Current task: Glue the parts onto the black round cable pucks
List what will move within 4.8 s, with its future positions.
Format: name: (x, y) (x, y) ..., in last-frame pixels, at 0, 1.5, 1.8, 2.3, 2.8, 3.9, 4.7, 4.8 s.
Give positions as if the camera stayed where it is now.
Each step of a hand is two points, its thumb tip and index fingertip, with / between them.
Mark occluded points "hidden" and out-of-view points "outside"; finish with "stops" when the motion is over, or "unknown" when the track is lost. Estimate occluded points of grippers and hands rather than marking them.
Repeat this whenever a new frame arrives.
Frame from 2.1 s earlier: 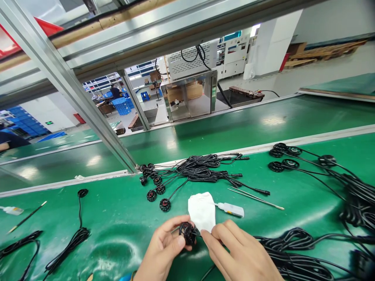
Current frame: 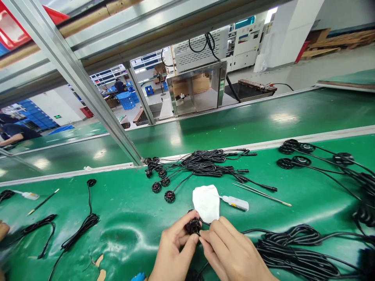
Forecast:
black round puck with cable: (193, 226) (192, 230) (193, 237) (193, 231) (193, 232) (189, 224) stops
small translucent glue bottle: (237, 203) (237, 203) (237, 203) (235, 201) (239, 191) (245, 195) (235, 205) (238, 204)
left hand: (198, 234)/(196, 213) (198, 241)/(190, 223) (196, 247)/(193, 228) (196, 235)/(194, 220) (198, 240)/(195, 224) (194, 226)/(189, 218) stops
right hand: (206, 236)/(204, 240) (206, 240)/(204, 246) (204, 246)/(203, 250) (227, 198)/(229, 195) (225, 192)/(228, 187) (233, 193)/(229, 195) (222, 207)/(222, 209) (224, 208)/(224, 207)

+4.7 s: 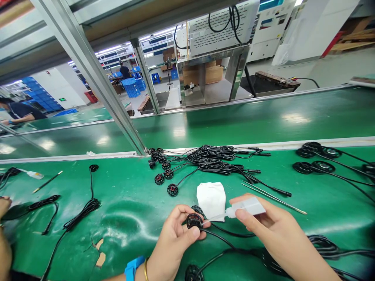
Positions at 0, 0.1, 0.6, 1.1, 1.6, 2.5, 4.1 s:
black round puck with cable: (195, 222) (194, 222) (204, 238) (208, 244) (206, 237) (202, 232) (203, 251)
small translucent glue bottle: (247, 208) (250, 207) (255, 191) (244, 202) (238, 204) stops
left hand: (199, 226)/(194, 217) (199, 226)/(194, 217) (205, 240)/(203, 228) (210, 247)/(208, 234) (210, 243)/(204, 228) (204, 237)/(204, 221) (197, 253)/(208, 241)
right hand: (233, 209)/(230, 209) (235, 210)/(232, 207) (241, 189)/(240, 186) (232, 197)/(235, 200) (235, 197)/(234, 194) (219, 239)/(211, 242) (219, 252)/(222, 265)

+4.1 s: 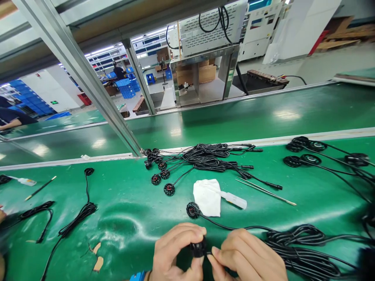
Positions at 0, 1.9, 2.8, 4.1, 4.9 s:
black round puck with cable: (199, 247) (193, 226) (195, 231) (193, 229) (194, 226)
long metal tweezers: (266, 191) (237, 252) (225, 269) (228, 241) (259, 196)
left hand: (194, 250)/(203, 237) (205, 237)/(197, 220) (203, 246)/(203, 227) (202, 238)/(201, 227) (202, 232)/(196, 218)
right hand: (215, 248)/(218, 260) (213, 240)/(212, 240) (211, 249)/(203, 253) (217, 234)/(209, 239) (209, 239)/(207, 240)

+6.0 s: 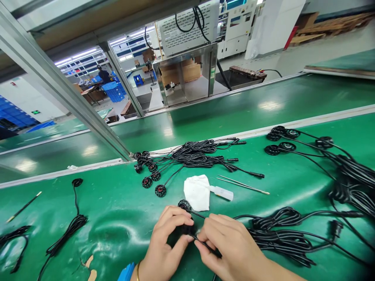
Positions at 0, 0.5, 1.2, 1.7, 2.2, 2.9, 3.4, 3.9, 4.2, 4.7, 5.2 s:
black round puck with cable: (188, 227) (183, 251) (183, 260) stops
black round puck with cable: (138, 168) (138, 168) (136, 170) (140, 180) (174, 204) (178, 212) (180, 212) (179, 210) (182, 212) stops
left hand: (188, 233)/(192, 225) (158, 200)/(157, 190) (136, 174)/(131, 167) (144, 182)/(142, 170) (173, 208)/(177, 195) (172, 206)/(184, 202) (178, 213)/(183, 198) (174, 209)/(181, 196) (175, 209)/(184, 199) (177, 211)/(187, 203) (181, 216)/(187, 205)
right hand: (201, 237)/(203, 245) (199, 251)/(197, 252) (194, 159)/(191, 160) (240, 180)/(233, 186) (255, 234)/(242, 228) (196, 233)/(181, 212) (197, 232)/(184, 213) (202, 217)/(195, 214) (205, 227)/(193, 218) (206, 233)/(192, 220) (203, 224)/(197, 224)

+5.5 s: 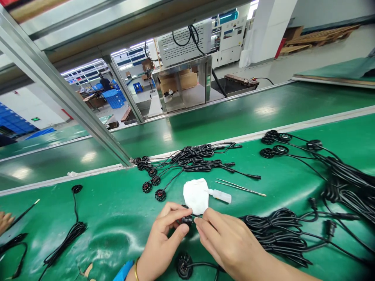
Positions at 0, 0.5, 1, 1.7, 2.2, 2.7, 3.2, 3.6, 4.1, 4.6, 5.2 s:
left hand: (186, 225)/(192, 214) (184, 219)/(189, 207) (190, 223)/(189, 207) (189, 224)/(188, 213) (189, 225)/(188, 205) (184, 218)/(185, 202) (188, 224)/(188, 207) (187, 224)/(190, 207) (184, 225)/(189, 209) (179, 218)/(188, 210) (178, 218)/(189, 211)
right hand: (202, 226)/(198, 227) (199, 229)/(197, 231) (196, 230)/(193, 233) (196, 231)/(193, 235) (198, 224)/(199, 235) (199, 223)/(194, 221) (199, 226)/(198, 234) (200, 226)/(199, 235) (200, 224)/(197, 229) (202, 223)/(198, 225) (203, 234)/(199, 232)

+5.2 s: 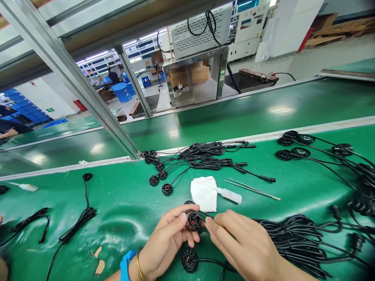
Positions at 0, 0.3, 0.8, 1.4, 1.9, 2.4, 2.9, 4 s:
left hand: (186, 214)/(197, 208) (187, 213)/(192, 202) (193, 217)/(195, 204) (192, 217)/(195, 203) (199, 224)/(196, 206) (197, 225)/(196, 209) (191, 221)/(196, 213) (199, 227)/(195, 202)
right hand: (212, 231)/(207, 229) (213, 232)/(205, 230) (213, 235)/(204, 232) (213, 229)/(212, 240) (210, 233)/(207, 242) (206, 234)/(205, 243) (204, 236)/(201, 241) (206, 224)/(207, 232)

